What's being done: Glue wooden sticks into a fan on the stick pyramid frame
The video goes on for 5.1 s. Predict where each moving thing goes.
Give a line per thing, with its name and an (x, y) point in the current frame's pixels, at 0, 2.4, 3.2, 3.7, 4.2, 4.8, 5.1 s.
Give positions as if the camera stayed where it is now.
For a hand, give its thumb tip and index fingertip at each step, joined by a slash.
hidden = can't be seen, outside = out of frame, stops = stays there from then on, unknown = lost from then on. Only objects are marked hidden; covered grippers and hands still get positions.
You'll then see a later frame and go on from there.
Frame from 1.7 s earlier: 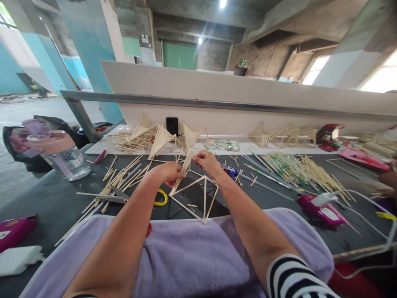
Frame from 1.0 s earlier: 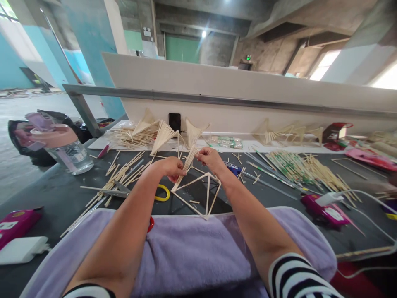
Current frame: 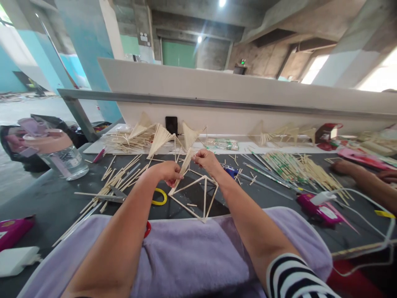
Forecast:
right hand: (191, 158)/(196, 160) (192, 155)/(196, 159) (192, 158)/(196, 159) (192, 158)/(196, 159) (253, 129)/(246, 130) (193, 156)/(195, 158) (192, 151)/(196, 153)

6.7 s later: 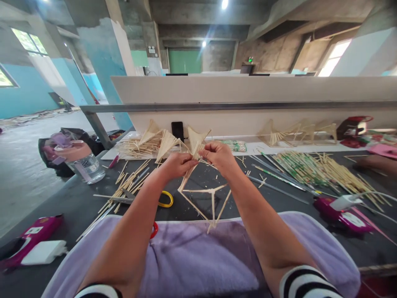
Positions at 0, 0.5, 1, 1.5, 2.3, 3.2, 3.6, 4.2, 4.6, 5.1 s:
stick pyramid frame with fan: (203, 187) (199, 191) (195, 182) stops
blue hot glue gun: (237, 175) (237, 175) (237, 175) (237, 175) (237, 175) (233, 173) (243, 163) (237, 165) stops
left hand: (197, 162)/(187, 169) (193, 169)/(184, 172) (189, 166)/(181, 170) (187, 169)/(182, 172) (184, 172)/(180, 173) (181, 170)/(176, 170) (177, 167)/(172, 169) (179, 169)/(177, 172) (187, 166)/(186, 170) (187, 175)/(187, 177)
right hand: (198, 151)/(202, 154) (192, 157)/(197, 159) (197, 151)/(197, 147) (232, 127)/(229, 111) (244, 224)/(243, 226) (233, 179)/(239, 176) (239, 169)/(238, 165) (233, 171)/(233, 168) (227, 173)/(229, 168) (230, 173)/(228, 169)

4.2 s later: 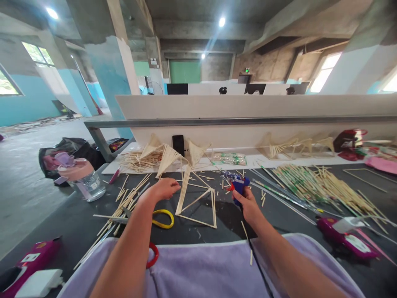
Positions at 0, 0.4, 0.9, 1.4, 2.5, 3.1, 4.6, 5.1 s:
blue hot glue gun: (238, 185) (234, 186) (236, 186) (239, 185) (239, 187) (238, 186) (230, 193) (231, 194)
scissors with red and yellow handles: (133, 223) (133, 223) (133, 223) (133, 223) (127, 214) (111, 215) stops
left hand: (181, 188)/(179, 190) (189, 186)/(188, 188) (189, 195)/(189, 195) (177, 196)/(177, 190) (130, 212)/(145, 210) (189, 203)/(186, 191) (145, 194)/(144, 197) (143, 202)/(142, 204)
right hand: (234, 190)/(235, 187) (228, 192)/(230, 186) (231, 193)/(230, 188) (234, 192)/(234, 187) (233, 194)/(234, 191) (234, 191)/(233, 189) (230, 195)/(227, 193) (230, 195)/(226, 194)

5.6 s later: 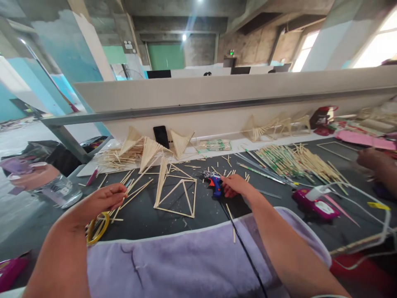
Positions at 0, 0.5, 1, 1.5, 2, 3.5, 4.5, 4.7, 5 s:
single wooden stick: (129, 195) (187, 167) (178, 173) (175, 172) (167, 179) (170, 162) (191, 156) (182, 165) (174, 179)
left hand: (128, 196)/(127, 198) (163, 198)/(163, 196) (165, 198)/(162, 201) (165, 192)/(160, 197) (161, 191)/(159, 194) (148, 167)/(148, 169) (171, 175)/(175, 175) (169, 182)/(170, 185) (158, 195)/(156, 196)
right hand: (219, 177)/(222, 186) (191, 168)/(183, 162) (193, 150)/(195, 150) (186, 159)/(186, 155) (192, 180)/(185, 180) (191, 160)/(191, 160) (180, 165)/(183, 165) (187, 158)/(188, 160) (183, 163)/(184, 167)

